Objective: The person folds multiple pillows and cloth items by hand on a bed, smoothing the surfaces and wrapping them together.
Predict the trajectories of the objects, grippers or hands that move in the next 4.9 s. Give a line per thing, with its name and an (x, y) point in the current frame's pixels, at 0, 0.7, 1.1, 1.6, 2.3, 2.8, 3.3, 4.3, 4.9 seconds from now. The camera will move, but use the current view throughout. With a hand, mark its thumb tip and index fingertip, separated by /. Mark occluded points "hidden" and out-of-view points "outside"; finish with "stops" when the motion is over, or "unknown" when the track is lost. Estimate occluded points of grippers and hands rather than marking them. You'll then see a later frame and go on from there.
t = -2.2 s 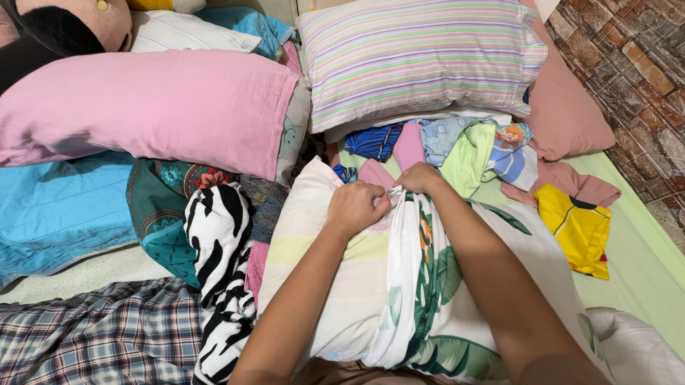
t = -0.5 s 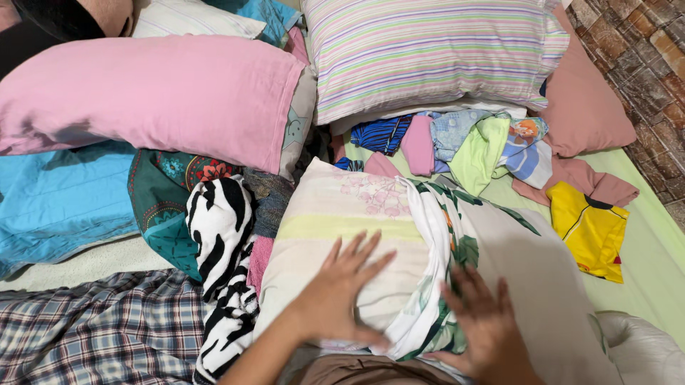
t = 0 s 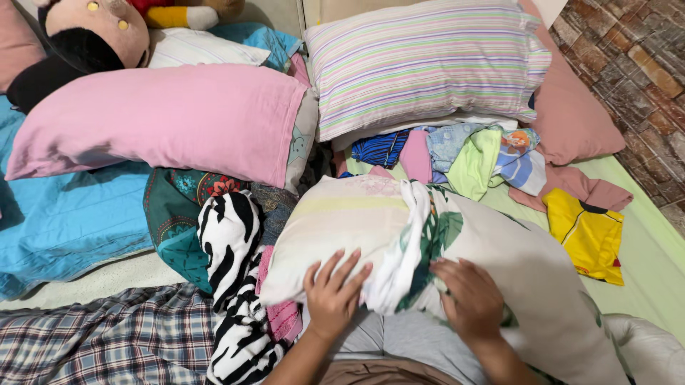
pale floral pillow with yellow stripe: (359, 235) (317, 249) (317, 250) (323, 253) (358, 248) (360, 207) (339, 186) (344, 197) (353, 190)
white pillowcase with green leaf print: (498, 267) (469, 237) (469, 232) (478, 227) (508, 219) (470, 201) (435, 187) (444, 185) (451, 180)
left hand: (360, 280)/(369, 264) (346, 158)/(344, 159) (355, 201)/(357, 184) (374, 204)/(365, 187) (373, 198)/(349, 218) (367, 210)/(347, 169) (364, 214)/(349, 173) (388, 254)/(394, 227) (374, 237)/(390, 215)
right hand: (442, 284)/(435, 267) (410, 169)/(417, 167) (405, 178)/(405, 159) (380, 233)/(379, 215) (432, 223)/(460, 226) (480, 190)/(496, 151) (385, 242)/(413, 199) (390, 254)/(419, 208) (426, 230)/(429, 198)

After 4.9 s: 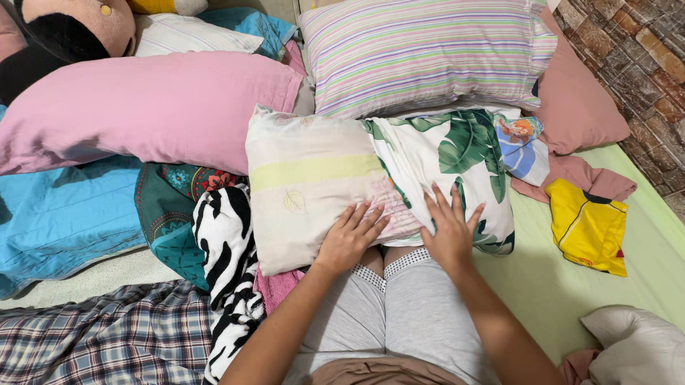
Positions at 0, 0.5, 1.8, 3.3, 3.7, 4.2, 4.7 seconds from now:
pale floral pillow with yellow stripe: (348, 187) (351, 192) (356, 223) (384, 266) (351, 282) (361, 302) (373, 294)
white pillowcase with green leaf print: (449, 176) (446, 178) (459, 172) (568, 246) (509, 284) (513, 304) (519, 295)
left hand: (370, 236)/(387, 214) (372, 187)/(363, 154) (396, 165)/(382, 159) (379, 215)/(368, 212) (355, 308)/(348, 305) (405, 245)/(408, 224) (389, 241)/(383, 213)
right hand: (423, 229)/(427, 195) (401, 211)/(408, 171) (406, 191)/(419, 157) (453, 185)/(462, 180) (426, 302)/(450, 299) (386, 205)/(377, 195) (457, 203)/(443, 198)

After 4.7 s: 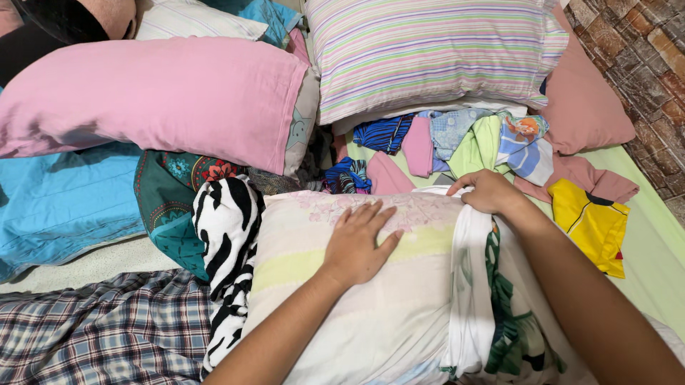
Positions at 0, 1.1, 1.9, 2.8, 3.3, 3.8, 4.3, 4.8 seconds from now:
pale floral pillow with yellow stripe: (380, 289) (385, 288) (386, 285) (326, 248) (346, 247) (353, 218) (360, 208) (366, 207)
white pillowcase with green leaf print: (524, 294) (533, 304) (537, 279) (561, 219) (555, 202) (478, 191) (473, 178) (480, 182)
left hand: (398, 236)/(392, 208) (413, 191)/(398, 197) (406, 189)/(396, 206) (443, 222)/(436, 196) (437, 220)/(434, 193) (394, 171)/(382, 144) (394, 180)/(370, 147) (406, 238)/(385, 178)
right hand: (465, 200)/(451, 194) (423, 192)/(418, 192) (444, 191)/(460, 184) (450, 250)/(477, 216) (516, 207)/(533, 191) (425, 224)/(459, 180) (471, 227)/(461, 196) (439, 251)/(465, 214)

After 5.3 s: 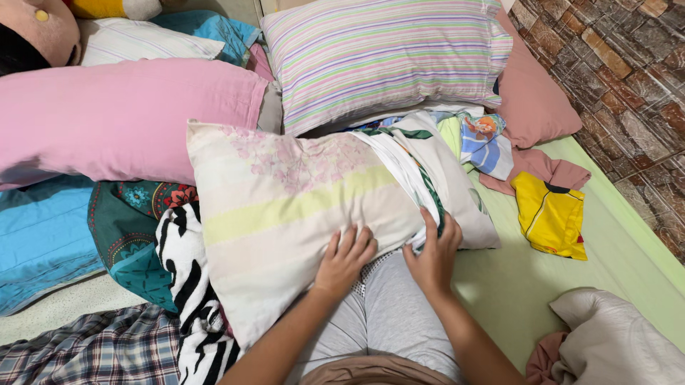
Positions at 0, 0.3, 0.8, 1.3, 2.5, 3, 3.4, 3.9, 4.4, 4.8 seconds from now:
pale floral pillow with yellow stripe: (326, 209) (328, 199) (336, 241) (353, 209) (342, 196) (360, 218) (340, 213) (328, 208) (328, 207) (347, 206)
white pillowcase with green leaf print: (439, 180) (444, 177) (516, 231) (514, 186) (489, 176) (539, 197) (475, 228) (461, 234) (461, 232) (474, 224)
left hand: (362, 255)/(373, 236) (367, 236)/(363, 236) (362, 199)/(346, 205) (376, 152)/(348, 162) (393, 189)/(385, 184) (364, 164)/(357, 170) (389, 159)/(381, 159) (397, 180)/(383, 150) (394, 177)/(385, 153) (402, 201)/(395, 173)
right hand: (409, 244)/(425, 211) (426, 209)/(425, 203) (424, 184)/(425, 157) (473, 182)/(458, 164) (442, 231)/(454, 224) (459, 268)/(457, 277) (420, 231)/(446, 208) (387, 246)/(397, 223) (411, 256)/(401, 225) (448, 256)/(442, 233)

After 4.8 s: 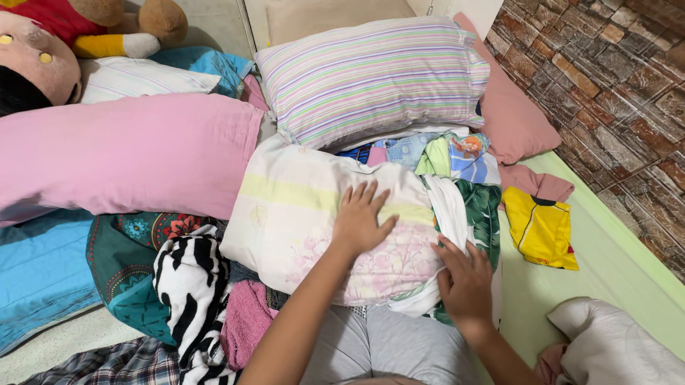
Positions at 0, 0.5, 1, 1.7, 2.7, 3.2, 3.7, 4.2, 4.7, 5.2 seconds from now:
pale floral pillow with yellow stripe: (342, 225) (337, 216) (345, 216) (346, 216) (344, 217) (342, 211) (339, 209) (328, 216) (326, 226) (331, 225)
white pillowcase with green leaf print: (466, 235) (463, 232) (468, 226) (459, 242) (468, 245) (471, 238) (470, 230) (446, 244) (443, 253) (450, 259)
left hand: (395, 217)/(387, 190) (396, 253)/(401, 235) (391, 231)/(391, 221) (420, 302)/(434, 256) (430, 298)/(434, 250) (460, 263)/(454, 233) (439, 233)/(436, 229) (420, 192)/(418, 181) (412, 193)/(409, 187) (413, 202)/(407, 200)
right hand: (444, 269)/(436, 246) (396, 295)/(408, 296) (449, 292)/(459, 294) (468, 308)/(480, 312) (537, 305)/(529, 309) (528, 283)/(523, 295) (533, 247)/(533, 262) (439, 188)/(433, 182) (458, 195)/(454, 194) (538, 207)/(532, 213)

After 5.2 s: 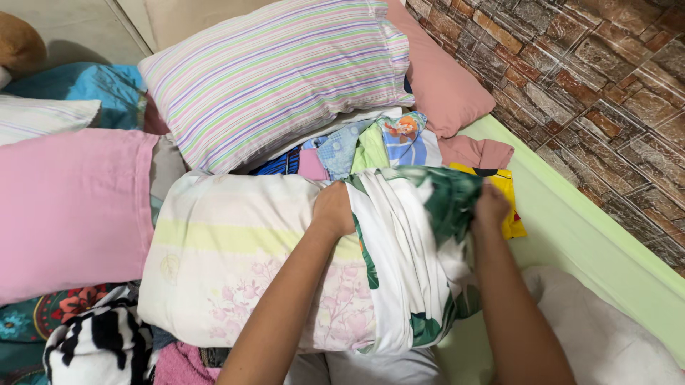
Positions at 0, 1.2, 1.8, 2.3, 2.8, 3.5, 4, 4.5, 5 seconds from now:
pale floral pillow with yellow stripe: (268, 259) (267, 272) (268, 273) (268, 271) (270, 275) (268, 269) (268, 275) (267, 278) (269, 281)
white pillowcase with green leaf print: (412, 251) (412, 254) (426, 249) (422, 248) (419, 252) (417, 255) (427, 252) (427, 260) (422, 272)
left hand: (356, 211)/(349, 209) (357, 223)/(350, 216) (357, 228)/(351, 217) (359, 226)/(356, 218) (361, 223)/(356, 216) (356, 218)/(355, 211) (394, 227)/(371, 205) (393, 228)/(371, 200) (391, 230)/(374, 200)
right hand: (488, 182)/(483, 187) (450, 187)/(442, 195) (509, 196)/(505, 207) (483, 188)/(485, 191) (486, 182)/(472, 183) (464, 204)/(471, 218) (463, 232)/(467, 239) (456, 186)/(453, 181) (426, 194)/(425, 189)

